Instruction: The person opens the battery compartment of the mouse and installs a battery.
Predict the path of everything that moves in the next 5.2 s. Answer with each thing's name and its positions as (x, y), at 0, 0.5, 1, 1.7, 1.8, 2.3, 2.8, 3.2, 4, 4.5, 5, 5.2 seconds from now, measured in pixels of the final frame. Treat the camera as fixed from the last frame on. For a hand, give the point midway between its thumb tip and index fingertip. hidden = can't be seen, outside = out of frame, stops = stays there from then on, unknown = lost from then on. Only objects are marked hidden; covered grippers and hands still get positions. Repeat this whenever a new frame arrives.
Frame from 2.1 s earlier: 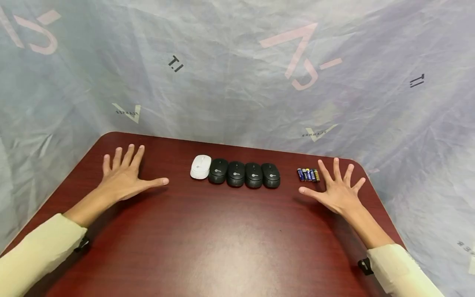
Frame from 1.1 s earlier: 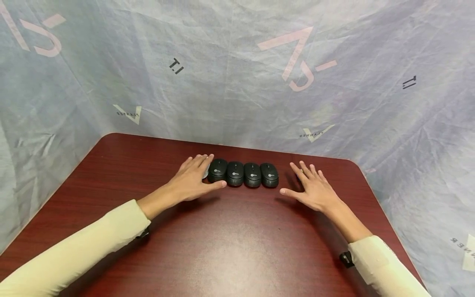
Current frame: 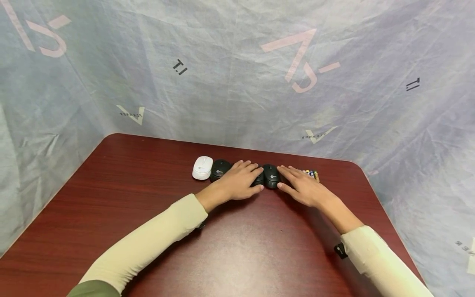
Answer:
black wireless mouse: (271, 177) (271, 177) (274, 182) (276, 196) (276, 197) (265, 204) (250, 204) (243, 202) stops
left hand: (263, 178) (271, 185) (273, 191) (273, 205) (272, 207) (259, 213) (243, 212) (237, 210) (241, 202) stops
right hand: (279, 176) (278, 179) (281, 186) (284, 200) (283, 201) (273, 208) (258, 208) (251, 205) stops

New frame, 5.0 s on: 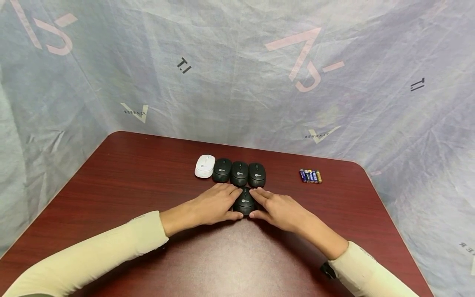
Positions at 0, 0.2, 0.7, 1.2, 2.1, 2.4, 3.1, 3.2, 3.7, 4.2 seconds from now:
black wireless mouse: (245, 202) (245, 201) (244, 198) (243, 189) (240, 197) stops
left hand: (242, 203) (242, 203) (244, 200) (244, 187) (242, 183) (242, 182) (244, 181) (243, 182) (242, 186) (242, 188)
right hand: (252, 203) (252, 202) (249, 196) (250, 189) (248, 191) (247, 189) (246, 186) (246, 184) (247, 182) (250, 178)

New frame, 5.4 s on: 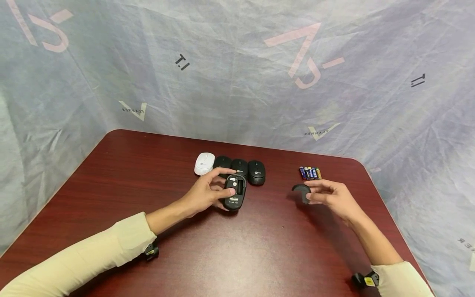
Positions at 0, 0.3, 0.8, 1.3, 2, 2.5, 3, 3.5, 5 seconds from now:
black battery cover: (303, 191) (324, 196) (334, 198) stops
right hand: (308, 190) (330, 195) (339, 198) (338, 199) (334, 190) (327, 180) (322, 173) stops

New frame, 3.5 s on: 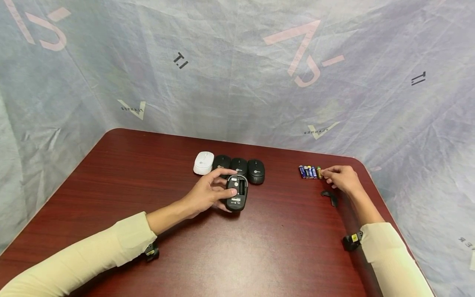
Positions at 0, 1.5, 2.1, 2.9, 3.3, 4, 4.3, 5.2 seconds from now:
gold and green battery: (319, 172) (319, 172) (321, 173) (322, 174) (313, 174) (291, 174) (281, 175) (273, 178)
right hand: (323, 172) (322, 173) (324, 175) (323, 174) (314, 174) (294, 172) (285, 173) (275, 175)

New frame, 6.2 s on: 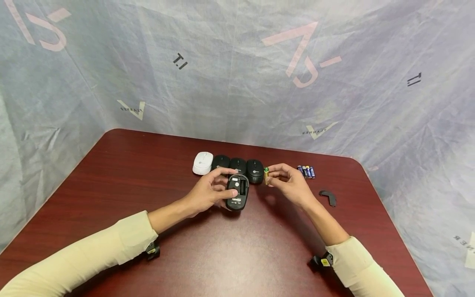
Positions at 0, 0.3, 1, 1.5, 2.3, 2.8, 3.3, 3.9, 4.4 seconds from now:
gold and green battery: (266, 176) (264, 175) (256, 173) (252, 173) (246, 183) (246, 184) stops
right hand: (268, 175) (266, 175) (258, 173) (254, 172) (247, 182) (249, 177) (248, 181) (248, 180) (249, 184)

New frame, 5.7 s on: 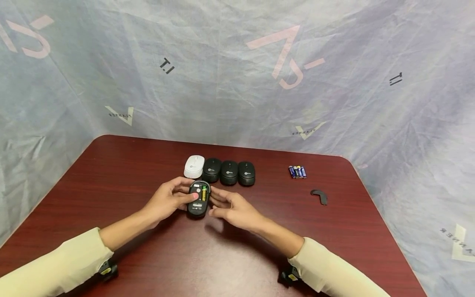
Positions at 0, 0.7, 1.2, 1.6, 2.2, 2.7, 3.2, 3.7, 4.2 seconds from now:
black wireless mouse: (198, 199) (175, 193) (158, 185) (148, 178) (146, 166) stops
gold and green battery: (204, 193) (180, 187) (164, 180) (156, 173) (152, 161) stops
left hand: (198, 190) (174, 184) (157, 176) (146, 168) (141, 157) (141, 154) (136, 154) (131, 161) (144, 171)
right hand: (208, 199) (183, 195) (163, 190) (153, 181) (149, 170) (151, 170) (160, 176) (180, 184) (198, 192)

